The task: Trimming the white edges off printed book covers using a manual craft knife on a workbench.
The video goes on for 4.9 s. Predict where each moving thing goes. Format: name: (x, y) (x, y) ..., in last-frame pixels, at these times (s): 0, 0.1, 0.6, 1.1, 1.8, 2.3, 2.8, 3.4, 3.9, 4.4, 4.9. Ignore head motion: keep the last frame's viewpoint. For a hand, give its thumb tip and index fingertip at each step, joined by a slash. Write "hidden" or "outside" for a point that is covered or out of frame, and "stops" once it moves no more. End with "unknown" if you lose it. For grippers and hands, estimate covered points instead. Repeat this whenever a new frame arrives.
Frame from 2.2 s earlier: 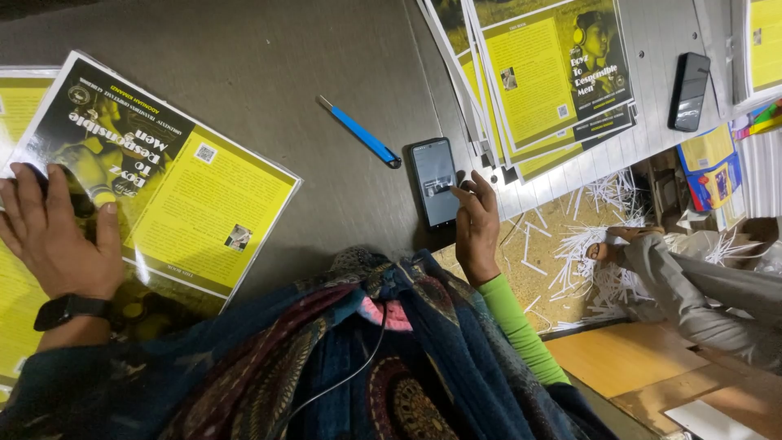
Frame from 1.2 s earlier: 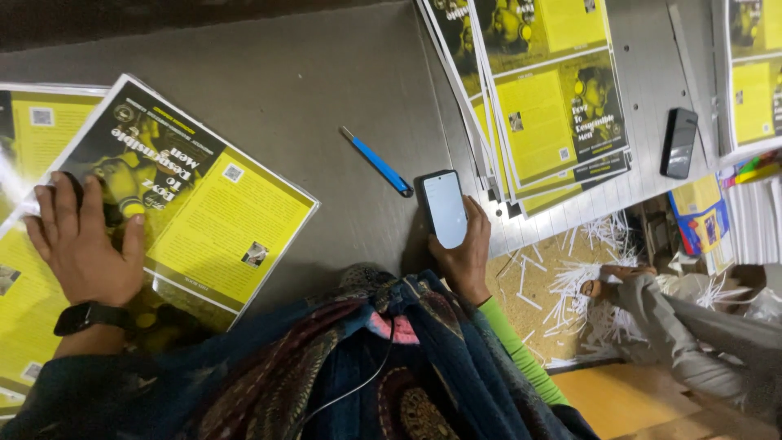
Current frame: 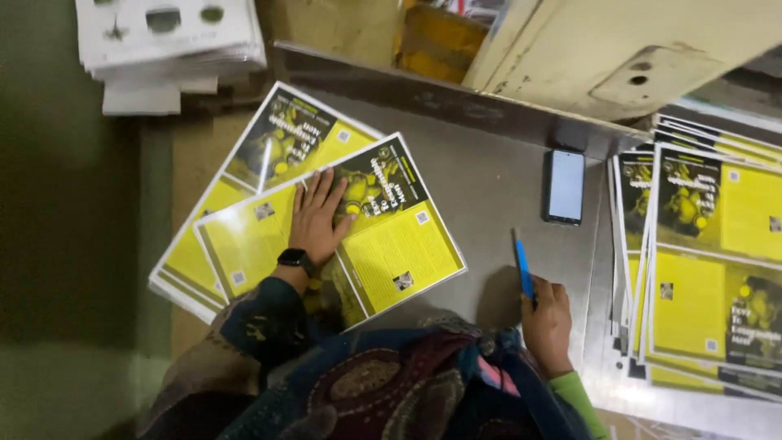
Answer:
blue craft knife: (523, 268) (520, 279) (531, 325) (535, 328) (535, 341) (579, 337) (562, 294) (514, 229) (510, 223) (508, 223) (509, 236)
yellow and black book cover sheet: (330, 244) (330, 244) (335, 239) (337, 249) (308, 222) (272, 170) (381, 260) (380, 252) stops
left hand: (354, 215)/(345, 179) (352, 215)/(344, 180) (317, 199)/(303, 183) (317, 197)/(315, 189) (266, 166)/(264, 163) (206, 123)/(205, 128) (401, 340)/(417, 324) (465, 252)/(493, 202) (463, 251)/(492, 202) (462, 248)/(491, 202) (462, 240)/(489, 205)
right hand: (521, 298)/(532, 280) (524, 309)/(537, 291) (536, 361)/(539, 347) (536, 357)/(540, 345) (530, 366)/(534, 354) (577, 362)/(565, 368) (562, 321)/(570, 309) (513, 239)/(518, 223) (510, 229)/(512, 212) (508, 226)/(508, 213) (511, 243)/(510, 229)

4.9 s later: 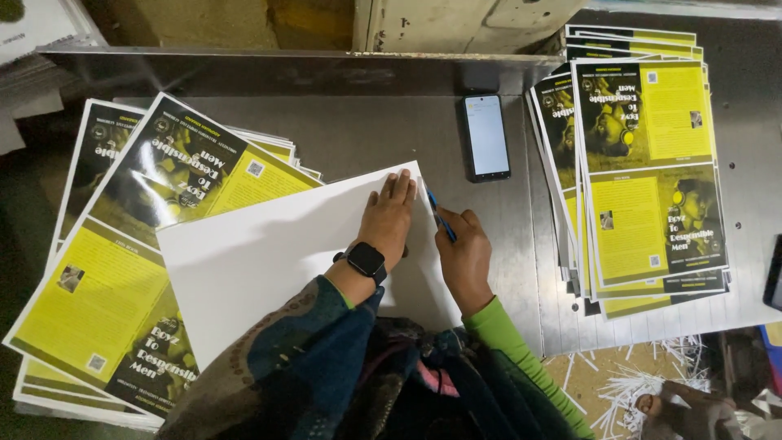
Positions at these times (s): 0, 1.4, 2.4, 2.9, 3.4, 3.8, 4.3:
blue craft knife: (441, 218) (473, 326) (508, 364) (530, 366) (477, 336) (470, 343) (516, 383)
yellow and black book cover sheet: (308, 271) (308, 277) (308, 280) (320, 295) (320, 302) (328, 318) (341, 346)
left hand: (392, 235)/(412, 186) (425, 267)/(415, 183) (421, 269)/(417, 198) (376, 355)/(390, 337) (366, 373)/(381, 347) (381, 386)/(395, 356) (369, 393)/(393, 374)
right hand: (444, 229)/(438, 212) (478, 342)/(474, 321) (509, 391)/(522, 368) (501, 369)/(504, 351) (462, 370)/(452, 343) (459, 364)/(460, 346) (488, 401)/(490, 389)

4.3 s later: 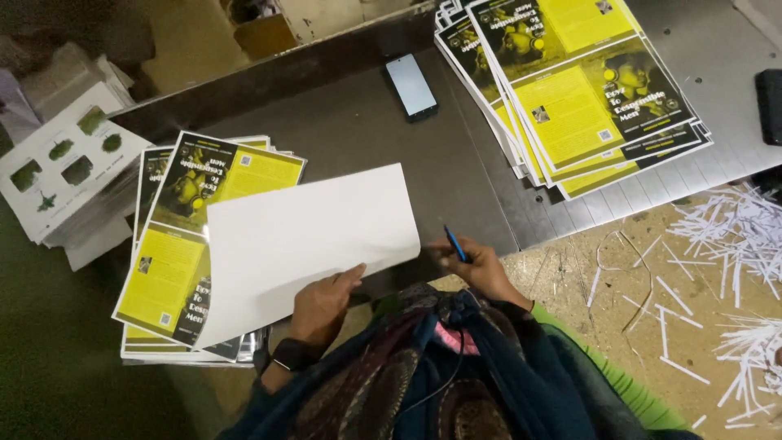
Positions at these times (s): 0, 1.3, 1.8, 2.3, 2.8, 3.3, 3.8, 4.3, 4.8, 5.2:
blue craft knife: (455, 243) (535, 194) (540, 193) (488, 182) (493, 196) (573, 179) (712, 277) (556, 205) (533, 147) (427, 218)
yellow and black book cover sheet: (310, 249) (321, 234) (319, 238) (347, 261) (358, 266) (350, 264) (341, 252) (355, 228) (282, 216) (307, 216)
left hand: (346, 289)/(361, 268) (218, 176)/(225, 168) (257, 181)/(252, 169) (304, 213)/(313, 216) (318, 217)/(319, 233) (312, 220)/(313, 236) (279, 195)/(257, 220) (280, 167)/(282, 161) (119, 254)/(160, 234) (263, 295)/(297, 277)
right hand: (435, 264)/(435, 255) (488, 212)/(489, 207) (498, 208)/(495, 191) (450, 205)/(446, 213) (461, 217)/(459, 225) (530, 193)/(524, 198) (701, 279)/(716, 301) (506, 227)/(508, 200) (474, 145)/(472, 139) (418, 212)/(415, 214)

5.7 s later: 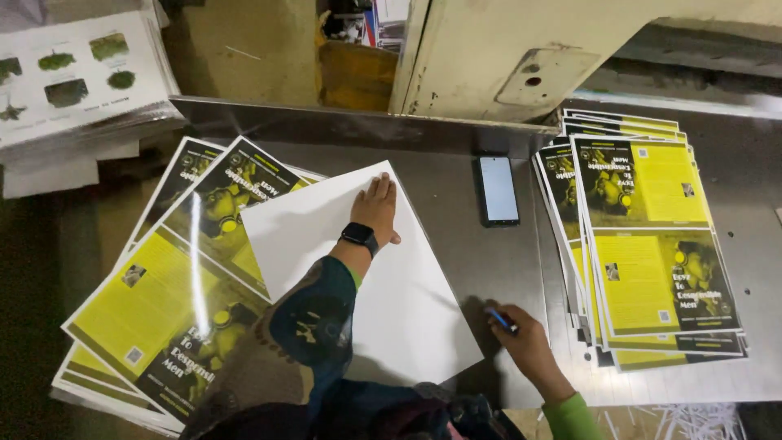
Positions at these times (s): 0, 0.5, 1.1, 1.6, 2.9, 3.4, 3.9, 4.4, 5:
blue craft knife: (500, 319) (408, 182) (406, 186) (405, 187) (430, 240) (453, 285) (475, 328) (492, 365) (499, 387)
yellow and black book cover sheet: (360, 281) (361, 271) (359, 270) (357, 270) (359, 278) (349, 277) (345, 273) (342, 269) (338, 275)
left hand: (397, 241)/(392, 185) (384, 225)/(387, 175) (384, 220)/(388, 173) (383, 218)/(387, 173) (392, 238)/(389, 176) stops
right hand: (490, 329)/(484, 311) (414, 201)/(412, 184) (406, 198)/(402, 179) (408, 198)/(403, 179) (435, 251)/(426, 235) (460, 297)/(450, 280) (478, 342)/(473, 320) (497, 381)/(492, 360) (514, 420)/(509, 398)

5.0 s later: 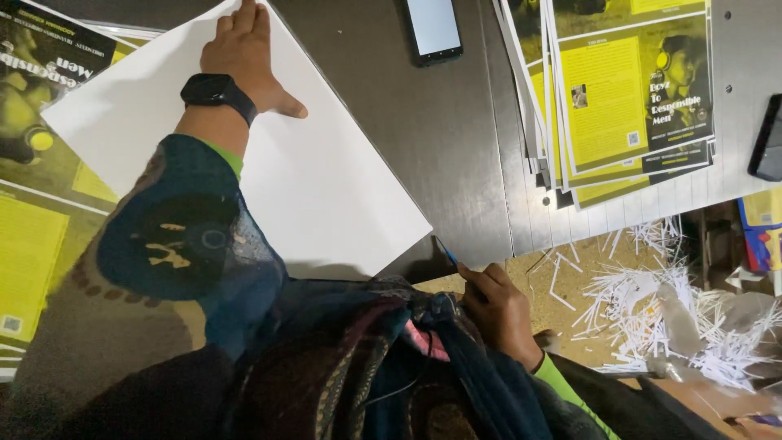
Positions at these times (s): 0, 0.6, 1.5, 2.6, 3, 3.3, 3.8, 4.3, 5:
blue craft knife: (451, 257) (463, 212) (477, 137) (504, 270) (636, 331) (596, 273) (547, 227) (556, 252) (527, 266)
yellow and black book cover sheet: (238, 171) (287, 175) (289, 184) (280, 213) (257, 211) (360, 245) (357, 242) (376, 229) (400, 248)
left hand: (300, 110)/(264, 8) (255, 28)/(236, 5) outside outside outside outside/(216, 51) (379, 31)/(375, 44) (377, 29)/(310, 63) (513, 97)/(499, 104)
right hand: (468, 285)/(461, 266) (443, 226)/(452, 211) (425, 158)/(434, 144) (492, 275)/(494, 273) (625, 340)/(628, 349) (579, 280)/(593, 261) (499, 232)/(509, 225) (522, 259)/(523, 257) (519, 272)/(520, 260)

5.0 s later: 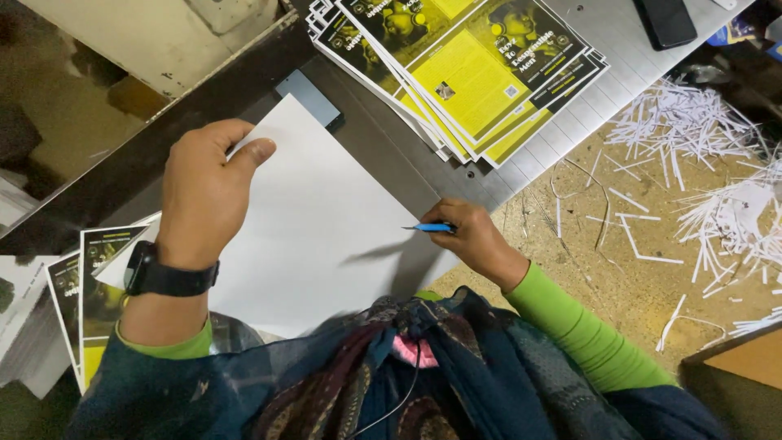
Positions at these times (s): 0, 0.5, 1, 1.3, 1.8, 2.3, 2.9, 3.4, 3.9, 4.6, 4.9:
blue craft knife: (431, 227) (462, 217) (597, 221) (453, 220) (438, 214) (442, 210) (590, 239) (496, 232) (447, 229) (559, 233) (486, 235)
yellow and black book cover sheet: (287, 251) (292, 251) (284, 239) (300, 233) (298, 242) (306, 244) (284, 231) (284, 224) (286, 227) (281, 222) (291, 217)
left hand: (264, 138)/(271, 144) (266, 136)/(267, 140) (252, 141)/(235, 142) (276, 135)/(254, 154) (271, 135)/(273, 138) (282, 138)/(283, 142) (239, 134)/(209, 159) (247, 132)/(236, 144) (254, 139)/(233, 156) (237, 134)/(220, 152) (251, 130)/(237, 144)
right hand: (429, 235)/(422, 225) (448, 228)/(447, 219) (586, 228)/(591, 217) (440, 226)/(436, 215) (425, 227)/(426, 221) (433, 228)/(432, 222) (594, 252)/(591, 255) (490, 233)/(485, 226) (442, 233)/(435, 228) (565, 245)/(554, 236) (475, 238)/(470, 228)

